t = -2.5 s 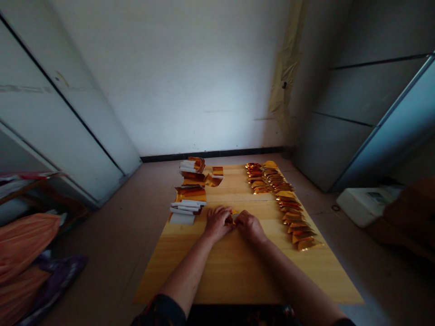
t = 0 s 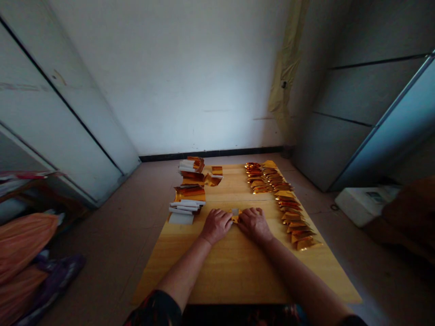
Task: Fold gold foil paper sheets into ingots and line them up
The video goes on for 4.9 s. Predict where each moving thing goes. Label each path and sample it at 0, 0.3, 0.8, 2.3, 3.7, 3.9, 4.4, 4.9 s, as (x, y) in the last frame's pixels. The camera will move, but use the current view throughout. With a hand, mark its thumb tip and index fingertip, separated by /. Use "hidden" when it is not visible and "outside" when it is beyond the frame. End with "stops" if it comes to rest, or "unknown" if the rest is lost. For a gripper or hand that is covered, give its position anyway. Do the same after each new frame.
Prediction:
left hand: (231, 221)/(233, 217) (225, 219)/(232, 216) (225, 214)/(230, 211) (226, 212)/(229, 210) (231, 213)/(231, 210) (230, 213)/(231, 210) (226, 212)/(232, 211) (228, 216)/(231, 210)
right hand: (238, 223)/(240, 220) (241, 218)/(241, 220) (243, 210)/(242, 211) (242, 212)/(243, 214) (237, 214)/(241, 213) (238, 213)/(241, 212) (246, 213)/(241, 213) (243, 214)/(241, 213)

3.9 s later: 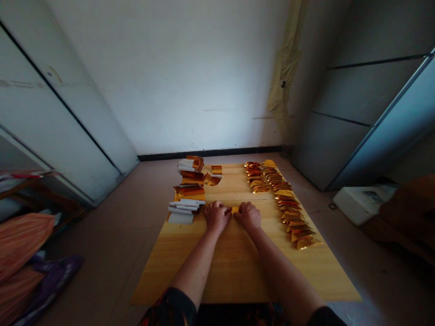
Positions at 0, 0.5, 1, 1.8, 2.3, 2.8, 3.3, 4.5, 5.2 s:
folded gold foil ingot: (235, 210) (234, 211) (234, 211) (233, 211) (233, 211) (234, 211) (234, 211) (236, 211) (261, 198)
left hand: (230, 213)/(231, 209) (226, 212)/(231, 210) (228, 215)/(231, 209) (226, 213)/(230, 210) (227, 212)/(230, 206) (227, 212)/(232, 208) (227, 210)/(231, 206) (226, 211)/(229, 211) (251, 199)/(253, 200)
right hand: (237, 213)/(240, 212) (245, 212)/(241, 212) (243, 214)/(241, 213) (240, 212)/(239, 214) (240, 211)/(239, 214) (241, 210)/(240, 213) (241, 211)/(240, 212) (244, 209)/(244, 209) (249, 232)/(249, 236)

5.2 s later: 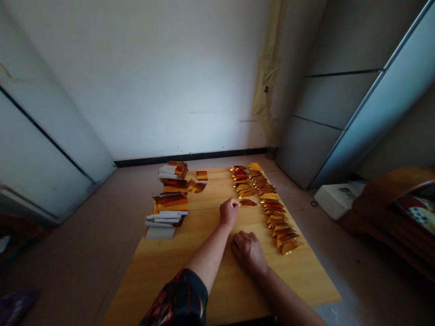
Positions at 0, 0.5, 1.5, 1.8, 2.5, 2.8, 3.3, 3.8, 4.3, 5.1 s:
left hand: (237, 205)/(239, 205) (239, 201)/(241, 202) (213, 214)/(218, 212) (238, 215)/(243, 206) (244, 213)/(246, 202) (245, 212)/(246, 201) (246, 211)/(248, 203) (224, 212)/(227, 208) (181, 215)/(182, 221) (181, 201)/(182, 203)
right hand: (236, 240)/(235, 245) (236, 243)/(235, 247) (244, 227)/(239, 226) (246, 220)/(242, 222) (246, 224)/(242, 225) (246, 225)/(242, 225) (245, 225)/(242, 226) (243, 223)/(242, 227) stops

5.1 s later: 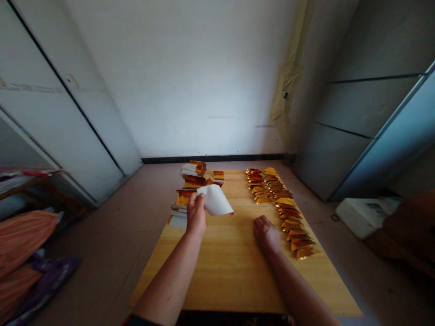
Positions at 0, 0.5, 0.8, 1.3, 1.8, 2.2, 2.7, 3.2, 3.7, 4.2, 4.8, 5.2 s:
white-backed gold foil sheet: (215, 200) (226, 227) (225, 227) (229, 217) (230, 223) (233, 226) (231, 229) (225, 224) (226, 225) stops
left hand: (204, 194)/(204, 197) (211, 223)/(212, 212) (210, 225)/(213, 214) (230, 231)/(227, 218) (215, 236)/(223, 222) (230, 228)/(238, 225) (224, 230)/(229, 224) (215, 231)/(226, 220) (214, 226)/(220, 210) (215, 224)/(220, 212) (225, 232)/(229, 227) (223, 230)/(228, 222)
right hand: (256, 223)/(255, 227) (254, 224)/(251, 229) (253, 224)/(250, 227) (236, 233)/(234, 223) (236, 238)/(234, 236) (236, 247)/(232, 245) (239, 245)/(235, 244) (236, 220)/(234, 223) (235, 221)/(237, 221) (235, 222)/(237, 221) (237, 217)/(238, 219) (237, 217)/(238, 220)

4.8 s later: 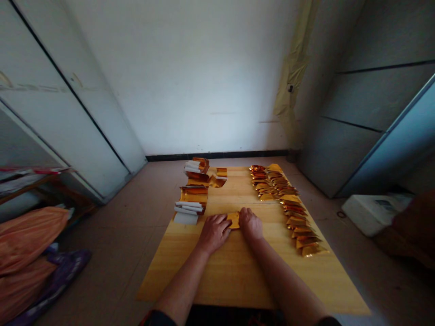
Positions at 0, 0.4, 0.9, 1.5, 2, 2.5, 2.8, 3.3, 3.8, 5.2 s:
right hand: (241, 213)/(242, 216) (241, 214)/(241, 216) (241, 213)/(241, 216) (242, 216)/(240, 216) (247, 215)/(244, 216) (239, 225)/(238, 228) (246, 224)/(242, 223) (244, 226)/(243, 224) (251, 225)/(243, 225) (245, 223)/(241, 226)

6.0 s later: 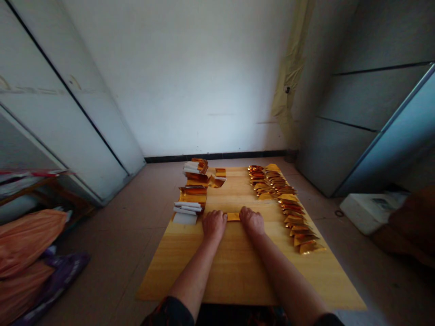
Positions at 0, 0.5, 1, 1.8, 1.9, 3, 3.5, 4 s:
left hand: (224, 214)/(222, 218) (224, 214)/(221, 217) (224, 216)/(225, 214) (228, 220)/(225, 217) (227, 220)/(225, 217) (231, 220)/(231, 217) stops

